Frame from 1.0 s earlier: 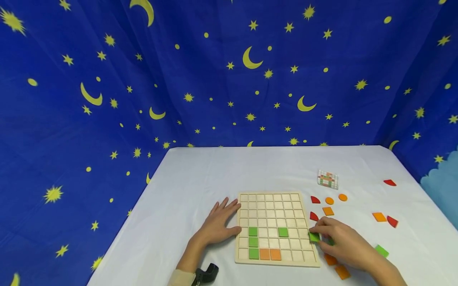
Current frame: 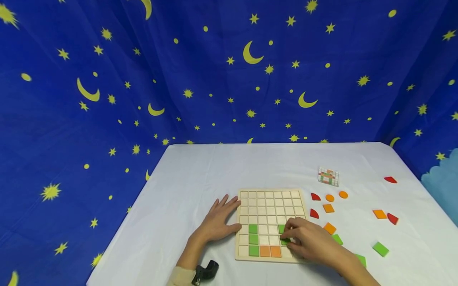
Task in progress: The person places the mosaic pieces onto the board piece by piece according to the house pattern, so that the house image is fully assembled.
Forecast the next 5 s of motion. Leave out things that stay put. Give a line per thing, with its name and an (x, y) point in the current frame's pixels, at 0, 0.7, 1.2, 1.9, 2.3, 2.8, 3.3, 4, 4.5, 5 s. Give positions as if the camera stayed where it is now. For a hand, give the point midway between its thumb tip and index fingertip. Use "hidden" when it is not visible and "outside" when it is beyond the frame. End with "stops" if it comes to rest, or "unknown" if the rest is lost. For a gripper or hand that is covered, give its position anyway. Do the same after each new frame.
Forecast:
green square tile: (361, 260) hidden hidden (357, 254) (338, 245) (308, 247) (287, 251) stops
right hand: (283, 243) (288, 241) (331, 248) (351, 259) (332, 249) (304, 250) (283, 254) (282, 252) (308, 234) (324, 230)

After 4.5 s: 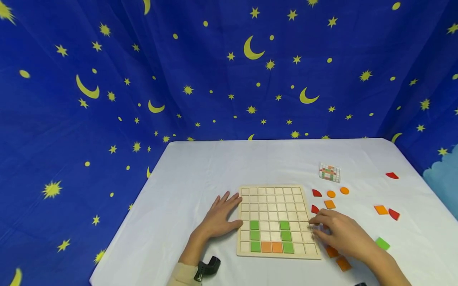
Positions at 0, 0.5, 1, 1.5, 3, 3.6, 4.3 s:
orange square tile: (331, 224) (331, 224) (321, 219) (295, 217) (283, 215) stops
right hand: (309, 230) (325, 226) (316, 222) (292, 219) (296, 207) (313, 209) (312, 211)

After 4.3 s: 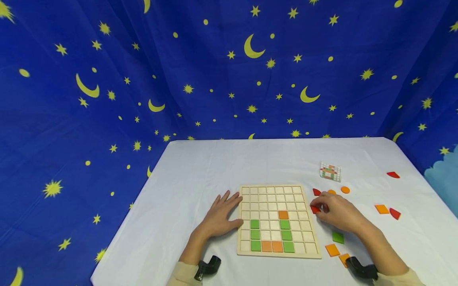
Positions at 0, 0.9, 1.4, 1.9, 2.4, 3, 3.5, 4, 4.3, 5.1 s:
red quarter-circle tile: (315, 209) (295, 213) stops
orange square tile: (332, 250) (332, 250) (332, 250) (332, 250) (332, 250) (332, 250) (332, 250) (332, 250) (332, 249) (322, 234)
right hand: (312, 210) (292, 216) (289, 217) (300, 215) (318, 225) (329, 233) (328, 238) (325, 250) (327, 253) (316, 236)

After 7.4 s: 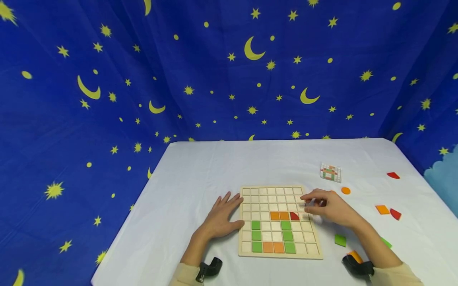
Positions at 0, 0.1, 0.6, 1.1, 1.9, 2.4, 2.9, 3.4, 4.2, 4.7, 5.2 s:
orange square tile: (331, 204) (331, 204) (331, 204) (330, 205) (297, 207) (273, 213) (266, 215) stops
right hand: (302, 205) (308, 204) (328, 204) (329, 206) (296, 207) (272, 213) (263, 217) (263, 217) (263, 217) (275, 215) (296, 218)

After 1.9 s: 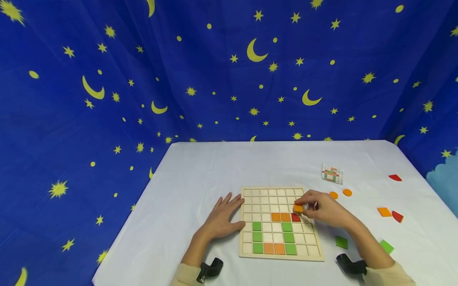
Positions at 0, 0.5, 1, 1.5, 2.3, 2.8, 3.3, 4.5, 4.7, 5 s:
orange square tile: (298, 208) (275, 214) (267, 216) stops
right hand: (298, 209) (274, 214) (265, 217) (264, 218) (264, 218) (277, 216) (297, 219) (347, 231) (355, 237) (360, 250)

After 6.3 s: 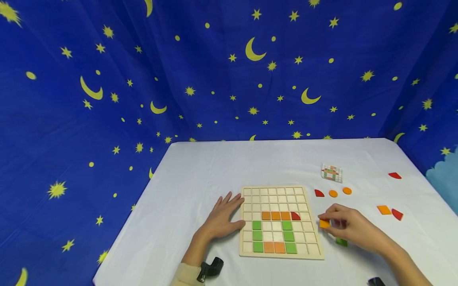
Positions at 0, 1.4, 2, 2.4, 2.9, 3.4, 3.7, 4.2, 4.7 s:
orange square tile: (324, 224) (267, 213) (258, 216) stops
right hand: (319, 226) (264, 215) (253, 217) (252, 217) (253, 212) (288, 195) (327, 183) (392, 178) (397, 179)

